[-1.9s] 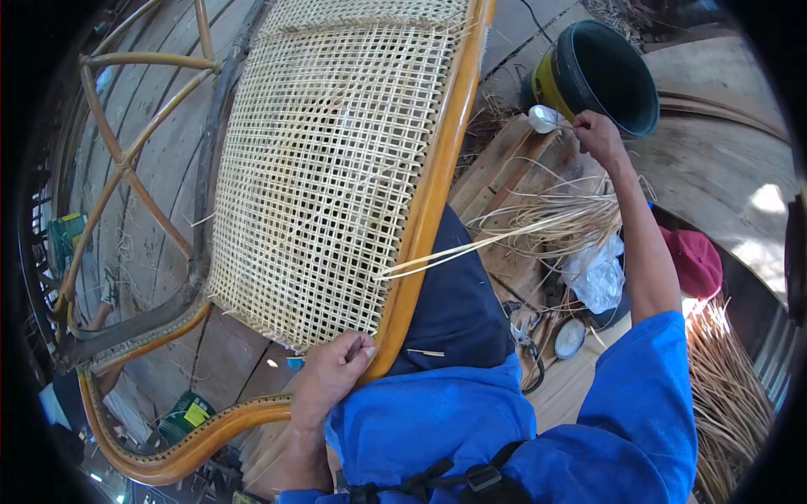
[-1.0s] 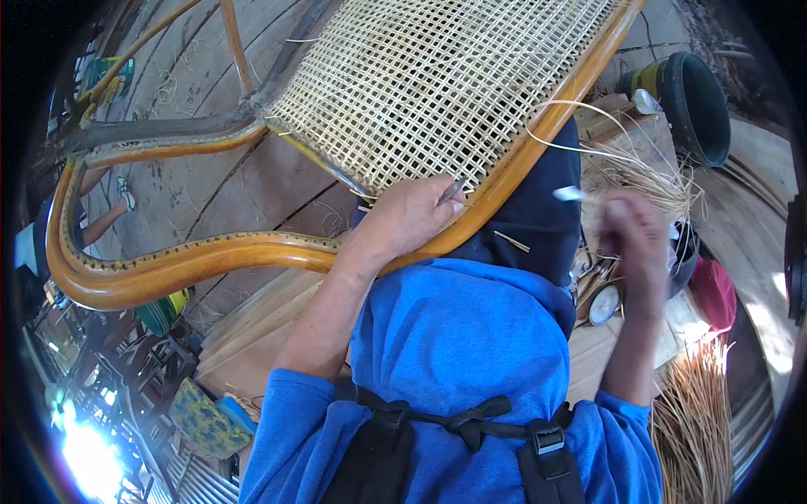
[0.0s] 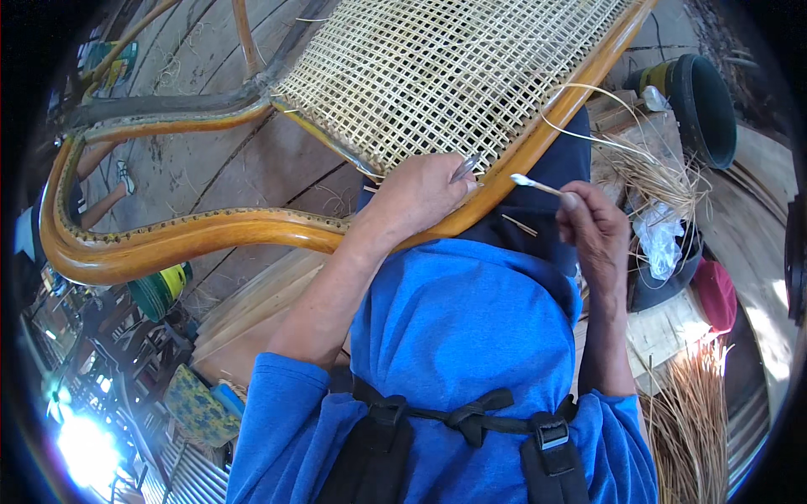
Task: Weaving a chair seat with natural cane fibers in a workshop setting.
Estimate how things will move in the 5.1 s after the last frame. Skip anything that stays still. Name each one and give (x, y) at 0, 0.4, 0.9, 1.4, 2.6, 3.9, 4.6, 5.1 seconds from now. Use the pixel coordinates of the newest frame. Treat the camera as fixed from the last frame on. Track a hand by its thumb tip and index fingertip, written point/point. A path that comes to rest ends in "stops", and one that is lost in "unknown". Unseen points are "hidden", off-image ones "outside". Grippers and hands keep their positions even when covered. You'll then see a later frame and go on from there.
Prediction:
small knife with dark wrapped handle: (464, 169) (455, 160) (452, 169) (448, 144) (512, 150) (515, 179) (509, 186) (496, 186)
thin glue stick with white tip: (537, 185) (613, 187) (717, 138) hidden hidden hidden hidden hidden
left hand: (469, 181)/(456, 182) (454, 182)/(444, 194) (459, 180)/(444, 179) (460, 149)/(444, 157) (464, 238)/(454, 217) (472, 225)/(474, 175) (464, 180)/(446, 180) (467, 180)/(448, 181)
right hand: (565, 195)/(558, 192) (641, 202)/(632, 196) (727, 158)/(723, 154) (700, 104)/(704, 95) (478, 172)/(479, 146) (527, 193)/(540, 188) (517, 194)/(537, 198) (512, 198)/(526, 197)

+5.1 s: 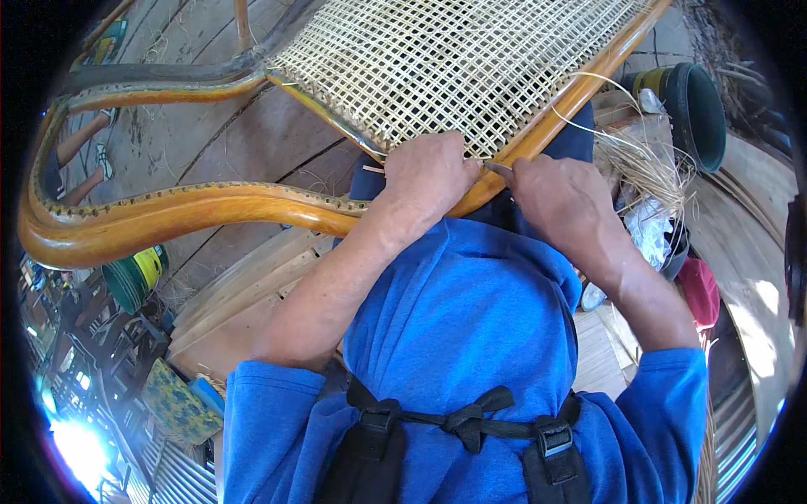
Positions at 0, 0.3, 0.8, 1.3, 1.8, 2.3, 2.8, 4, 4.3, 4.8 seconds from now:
small knife with dark wrapped handle: (503, 171) (499, 172) (492, 173) (503, 180) (476, 197) (332, 222) (340, 210) (306, 231) (325, 166) (309, 258)
large black-handled shears: (577, 281) (577, 281) (577, 281) (577, 281) (577, 281) (577, 281) hidden (714, 234) (744, 275) hidden
long stray cane strip: hidden hidden hidden hidden hidden hidden hidden (708, 135) (722, 211) (605, 179)
left hand: (471, 164)/(450, 165) (470, 167)/(452, 168) (386, 186)/(378, 178) (398, 184)/(396, 172) (442, 235)/(424, 219) (316, 157)/(343, 175) (368, 219)/(372, 221) (287, 208)/(317, 196) (331, 163)/(345, 178) (364, 286)/(369, 281)
right hand: (519, 184)/(532, 185) (517, 176)/(523, 181) (506, 203)/(513, 185) (503, 208)/(509, 186) (487, 233)/(493, 201) (604, 223)/(599, 221) (570, 290)/(576, 285) (717, 264)/(724, 248) (745, 280)/(754, 267) unknown

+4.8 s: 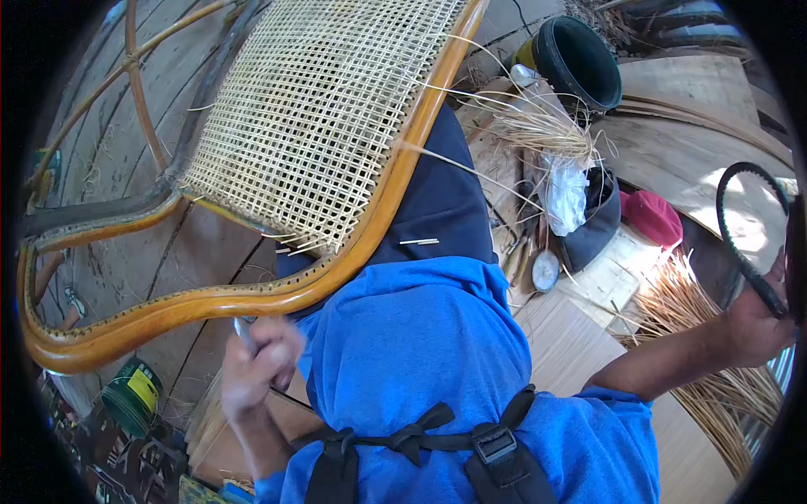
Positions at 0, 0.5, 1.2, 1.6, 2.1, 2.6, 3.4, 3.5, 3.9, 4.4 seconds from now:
small knife with dark wrapped handle: (247, 338) (427, 177) (474, 232) (503, 268) (298, 274) (288, 299) (296, 249) (297, 248) (277, 250) (287, 235)
large black-handled shears: (763, 252) (569, 302) (562, 274) (686, 268) (639, 243) (410, 268) (369, 278) (370, 278) (364, 279) (348, 269)
long stray cane strip: (473, 173) (525, 200) (541, 247) (718, 244) hidden hidden hidden hidden hidden hidden
left hand: (294, 348)/(303, 344) (462, 175)/(459, 173) (479, 274)/(478, 264) (508, 276)/(504, 267) (319, 289)/(315, 290) (297, 300)/(285, 281) (291, 263)/(281, 270) (291, 262)/(281, 270) (273, 257)/(266, 265) (283, 251)/(274, 254)

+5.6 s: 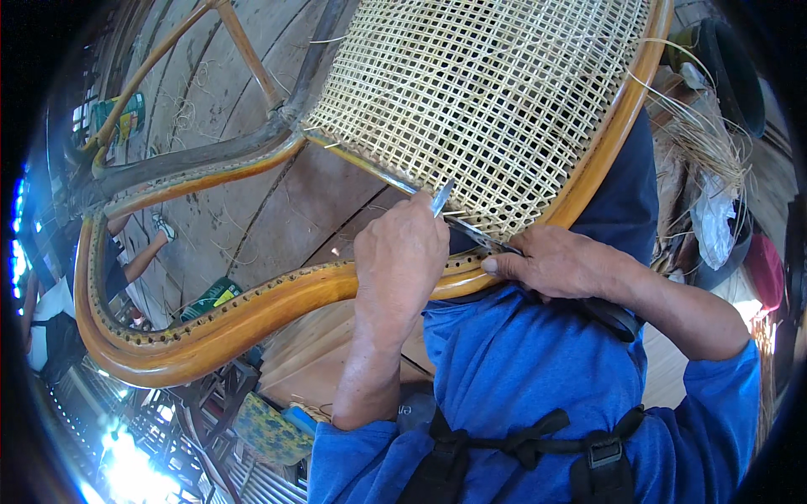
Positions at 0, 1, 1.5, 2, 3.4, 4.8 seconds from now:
small knife with dark wrapped handle: (440, 202) (453, 264) (373, 292) hidden (635, 297) (357, 203)
large black-handled shears: (511, 252) (667, 258) (657, 271) (647, 284) stops
single thin cane strand: hidden hidden hidden (626, 184) (646, 222) (583, 150)
left hand: (430, 216)/(421, 220) (446, 272)/(430, 260) (392, 299)/(364, 294) (375, 290)/(366, 296) (642, 309)/(635, 295) (379, 218)/(374, 224)
right hand: (486, 261)/(529, 285) (653, 272)/(664, 254) (650, 244)/(644, 234) (643, 279)/(635, 281) (665, 242)/(659, 238) (660, 142)/(651, 130)

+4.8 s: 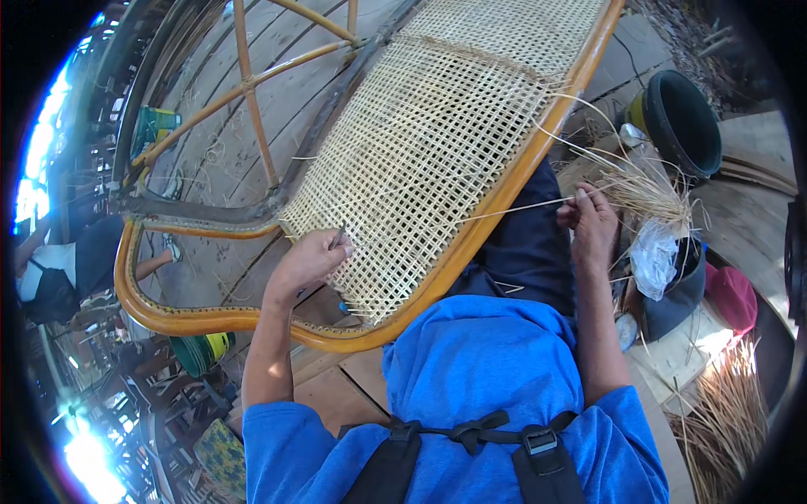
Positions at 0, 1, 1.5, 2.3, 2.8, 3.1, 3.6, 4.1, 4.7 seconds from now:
small knife with dark wrapped handle: (338, 238) (370, 299) (388, 330) (420, 276) (443, 236) (407, 235) (300, 200) (300, 199) (288, 193)
single thin cane strand: (517, 209) (658, 151) (691, 138) (606, 174) (481, 228) (434, 231) (417, 182) (422, 195) (417, 187)
left hand: (351, 250)/(348, 257) (416, 290)/(415, 300) (404, 300)/(401, 323) (475, 245)/(472, 272) (454, 237)/(443, 230) (399, 242)/(389, 240) (304, 203)/(297, 204) (300, 208)/(294, 209) (287, 201)/(284, 204)

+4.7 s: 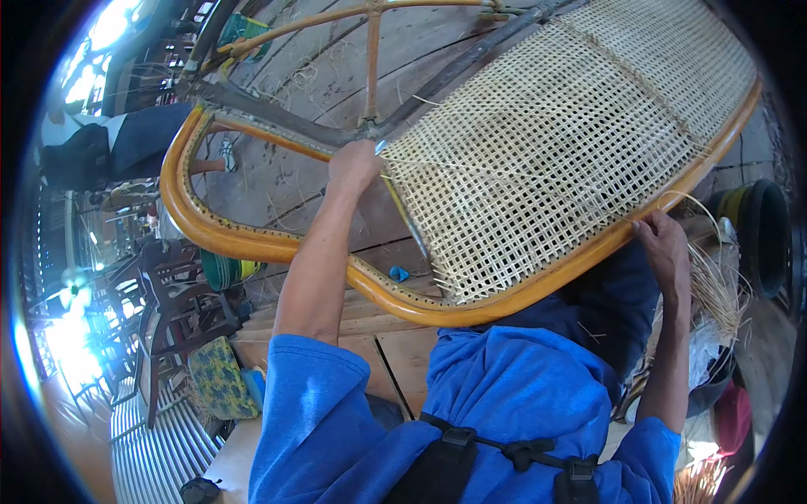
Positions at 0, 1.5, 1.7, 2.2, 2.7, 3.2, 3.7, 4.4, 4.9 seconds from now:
small knife with dark wrapped handle: (377, 149) (582, 269) (573, 190) (549, 163) (547, 158) (536, 165) (546, 153) (526, 143) (489, 155)
single thin cane strand: (517, 195) (617, 278) (629, 217) (621, 216) (618, 212) (603, 200) (617, 216) (611, 197) (571, 185)
left hand: (375, 158)/(369, 159) (594, 268)/(576, 256) (587, 202)/(568, 193) (591, 195)/(581, 195) (591, 195)/(585, 191) (576, 179)/(555, 177) (585, 190)/(580, 189) (582, 181)/(569, 179) (532, 167)/(509, 164)
right hand: (637, 225)/(642, 228) (630, 284)/(632, 280) (644, 243)/(643, 245) (634, 226)/(635, 237) (622, 217)/(631, 228) (607, 205)/(612, 206) (621, 231)/(621, 232) (619, 213)/(621, 209) (612, 197)/(617, 192)

